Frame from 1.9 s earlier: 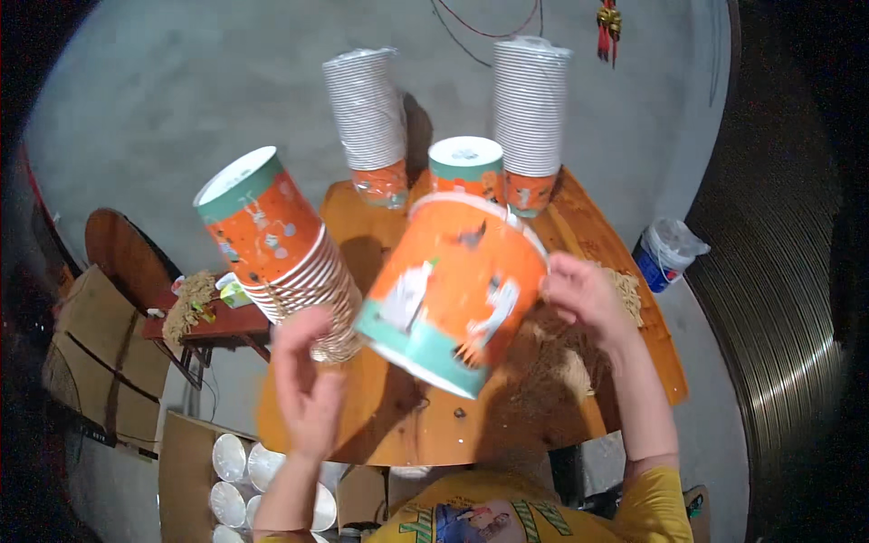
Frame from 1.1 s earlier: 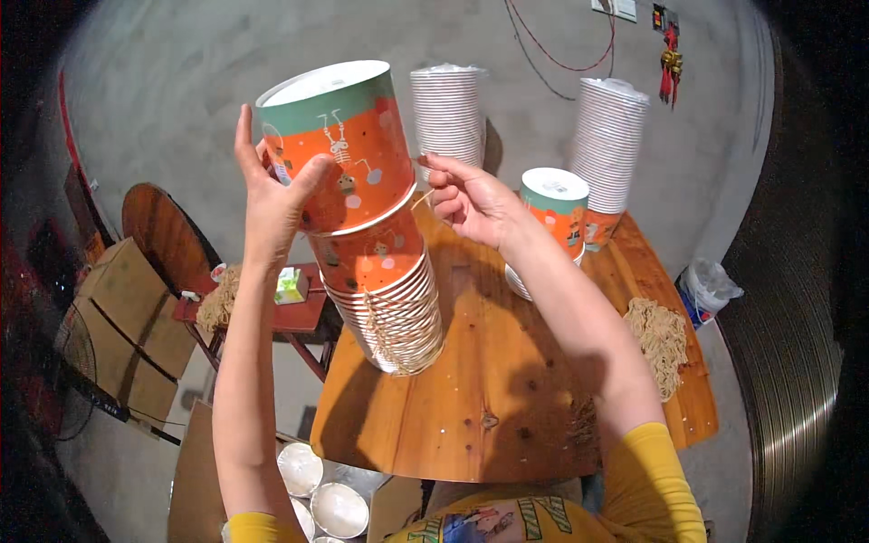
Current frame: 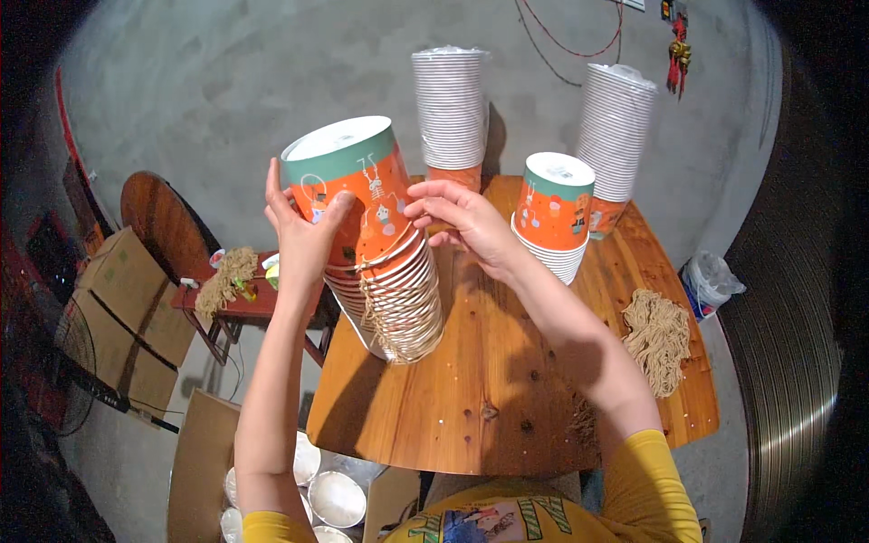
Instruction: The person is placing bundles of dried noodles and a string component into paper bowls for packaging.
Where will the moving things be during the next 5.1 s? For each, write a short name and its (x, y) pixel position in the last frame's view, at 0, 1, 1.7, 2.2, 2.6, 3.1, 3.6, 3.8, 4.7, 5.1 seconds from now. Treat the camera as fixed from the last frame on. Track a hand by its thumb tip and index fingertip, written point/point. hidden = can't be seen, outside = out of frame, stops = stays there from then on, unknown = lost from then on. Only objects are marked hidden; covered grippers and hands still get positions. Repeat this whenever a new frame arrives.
orange and green paper bucket: (555, 201) (557, 202) (587, 146) (578, 273) (533, 319) stops
piece of tan twine: hidden hidden hidden hidden hidden hidden (613, 352) (594, 377) (549, 398) hidden
left hand: (346, 193)/(274, 163) (506, 324)/(496, 287) (517, 238)/(504, 224) (543, 290)/(540, 268) (531, 362)/(549, 329) (539, 380)/(562, 350) (605, 371)/(608, 355) (558, 404)/(559, 406) (549, 398)/(537, 405) (516, 425)/(505, 426)
right hand: (426, 200)/(412, 194) (569, 195)/(571, 183) (641, 159)/(641, 151) (623, 328)/(628, 313) (618, 348)/(619, 344) (624, 340)/(620, 331) (633, 337)/(631, 336) (637, 352)/(637, 351) (558, 406)/(559, 400) (558, 399)/(561, 394)

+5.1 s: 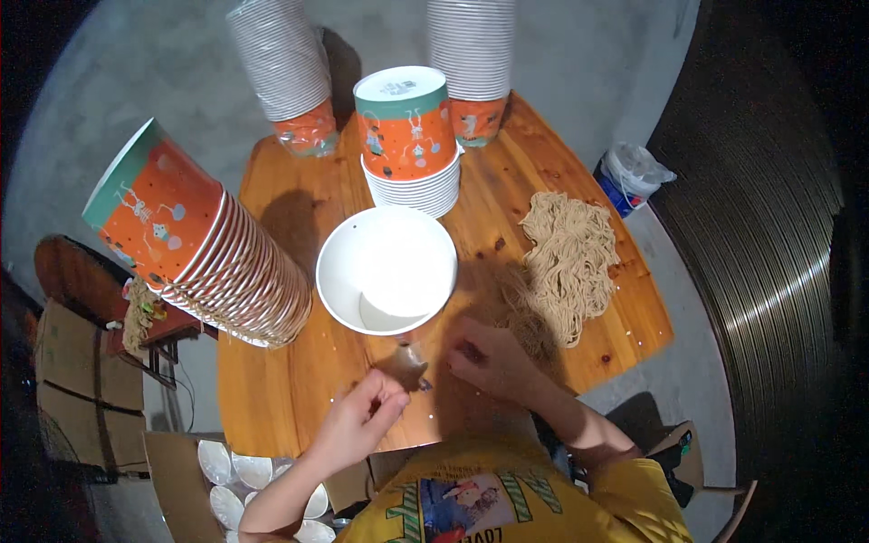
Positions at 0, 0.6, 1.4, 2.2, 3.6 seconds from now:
orange and green paper bucket: (387, 276) (387, 276) (391, 261) (375, 261) (381, 259)
piece of tan twine: hidden hidden (452, 302) (422, 299) (428, 264)
left hand: (402, 398)/(393, 400) (376, 388)/(372, 357) (417, 311)/(426, 282) (398, 313)/(409, 279) (421, 277)/(422, 257)
right hand: (450, 354)/(453, 347) (415, 387)/(413, 379) (462, 314)/(468, 304) (434, 305)/(443, 301) (436, 276)/(442, 274)

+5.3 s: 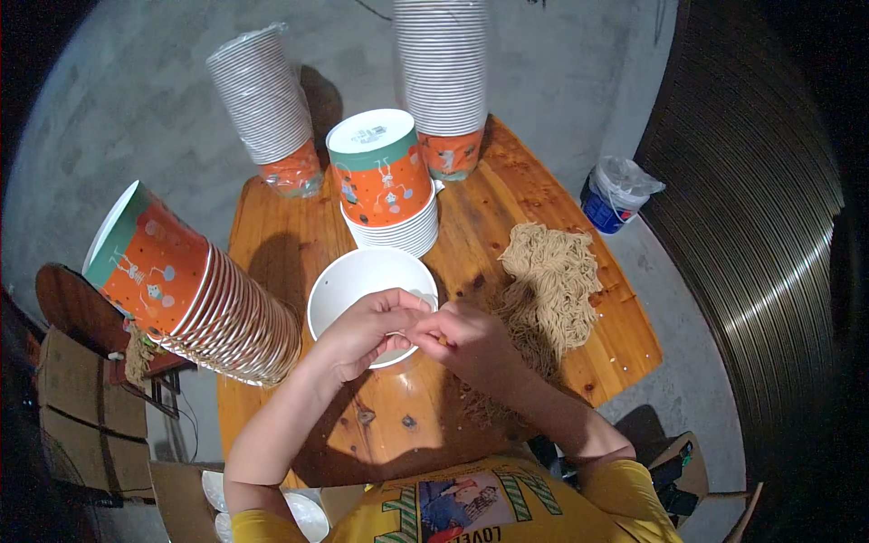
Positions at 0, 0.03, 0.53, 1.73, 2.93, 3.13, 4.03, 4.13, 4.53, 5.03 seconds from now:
orange and green paper bucket: (372, 307) (372, 307) (370, 303) (379, 296) (379, 293) (380, 294) (385, 293) stops
piece of tan twine: (415, 334) (418, 334) (434, 315) (433, 323) (426, 314) (424, 316) (430, 321) (431, 325) (432, 320) (429, 329)
left hand: (418, 312)/(423, 312) (417, 312)/(422, 311) (417, 321)/(419, 299) (415, 327)/(410, 320) (425, 322)/(420, 296) (427, 318)/(418, 295) (427, 320)/(418, 299) (428, 320)/(419, 298) (429, 329)/(427, 298) (417, 318)/(413, 315)
right hand: (423, 333)/(428, 328) (424, 333)/(427, 326) (433, 320)/(439, 310) (430, 326)/(441, 321) (442, 322)/(440, 313) (443, 321)/(440, 312) (439, 323)/(443, 317) (441, 321)/(444, 318) (442, 319)/(443, 320) (440, 334)/(444, 339)

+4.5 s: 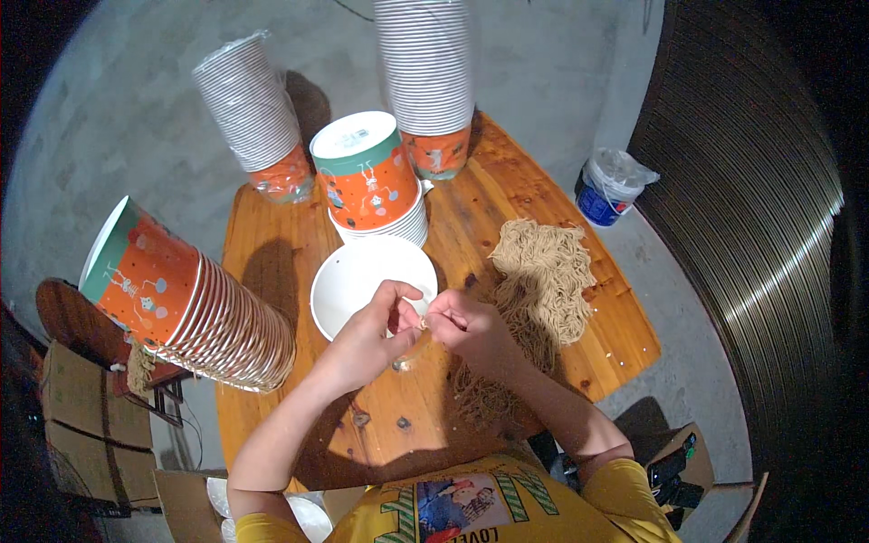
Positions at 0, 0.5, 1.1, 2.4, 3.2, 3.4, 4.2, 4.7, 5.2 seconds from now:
orange and green paper bucket: (373, 296) (371, 290) (370, 291) (371, 288) (377, 284) (374, 285) (378, 281) (392, 277) (392, 270)
piece of tan twine: (422, 322) (420, 331) (415, 333) (412, 331) (415, 349) (404, 358) (400, 368) (401, 369) (389, 369)
left hand: (419, 331)/(416, 300) (407, 320)/(402, 318) (397, 319)/(397, 314) (402, 313)/(396, 316) (371, 310)/(362, 306) (377, 356)/(373, 357) (391, 333)/(406, 333) (397, 336)/(412, 335) (381, 330)/(393, 327)
right hand: (432, 320)/(434, 321) (431, 335)/(435, 341) (426, 339)/(429, 347) (424, 337)/(419, 350) (415, 383)/(413, 383) (414, 394)/(414, 392) (416, 413)/(419, 411) (410, 412)/(415, 408) (404, 435)/(408, 428)

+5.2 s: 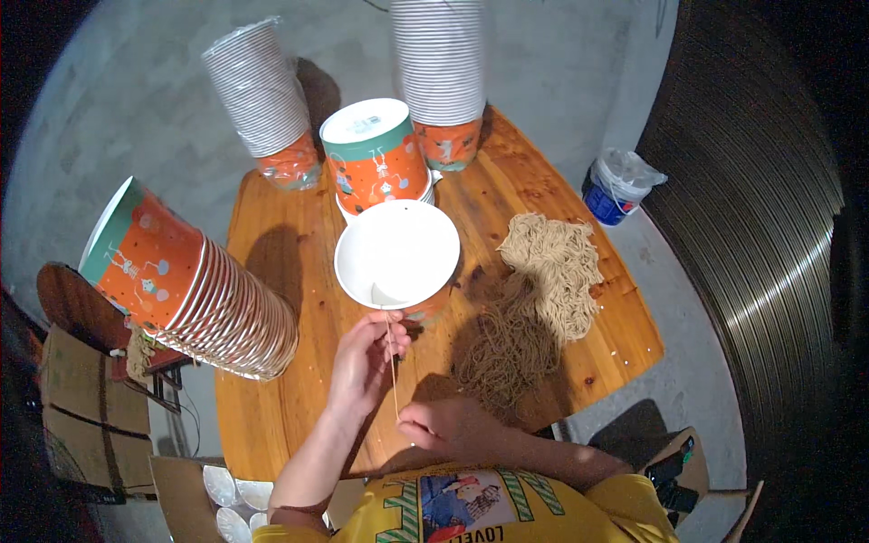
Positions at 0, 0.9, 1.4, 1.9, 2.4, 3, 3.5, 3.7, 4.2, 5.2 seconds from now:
orange and green paper bucket: (398, 259) (362, 299) stops
piece of tan twine: (392, 360) (429, 275) (424, 279) (435, 297) (438, 297) (433, 283) (433, 282) (431, 281) (428, 280) (410, 291)
left hand: (385, 319)/(397, 317) (315, 298)/(305, 305) (440, 376)/(427, 360) (423, 376)/(422, 362) (411, 375)/(416, 352) (391, 348)/(394, 323) (393, 347)/(395, 323) (388, 336)/(389, 314) (401, 321)/(395, 321) (409, 310)/(410, 301)
right hand: (405, 428)/(410, 421) (489, 266)/(481, 291) (459, 281)/(456, 309) (468, 322)/(472, 311) (429, 365)/(433, 359) (422, 338)/(432, 337) (418, 333)/(426, 331) (417, 331)/(424, 332) (416, 330)/(422, 326) (425, 297)/(421, 295)

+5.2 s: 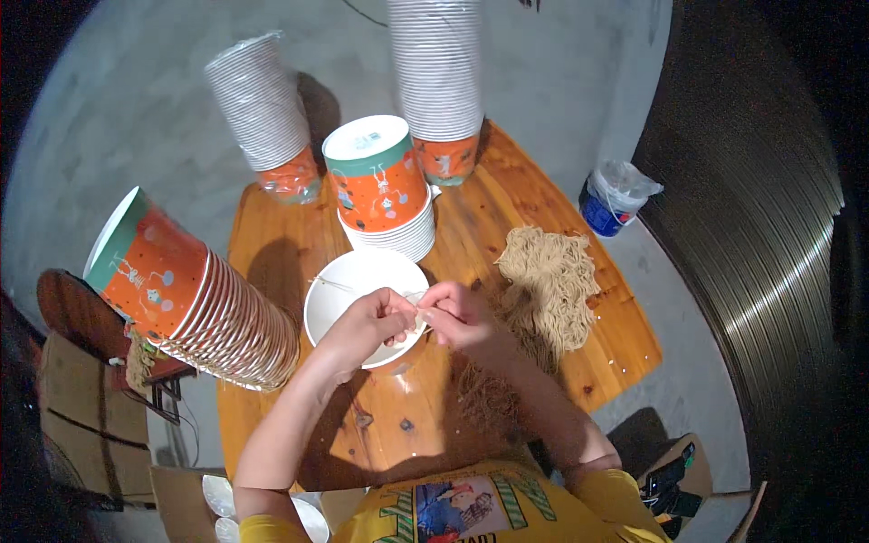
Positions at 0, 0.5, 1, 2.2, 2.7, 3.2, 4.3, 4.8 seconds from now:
piece of tan twine: (411, 303) (415, 296) (419, 291) (423, 317) (377, 290) (428, 324) (423, 314) (426, 321)
left hand: (410, 322)/(411, 313) (427, 322)/(432, 319) (425, 321)/(430, 324) (418, 325)/(421, 316) (431, 324)/(431, 312) (424, 337)/(430, 313) (424, 332)/(419, 327) (421, 331)/(417, 324)
right hand: (426, 309)/(422, 307) (422, 296)/(415, 290) (443, 336)/(448, 323) (434, 344)/(430, 337) (433, 332)/(437, 325) (439, 332)/(446, 333) (437, 341)/(445, 339) (434, 339)/(441, 335)

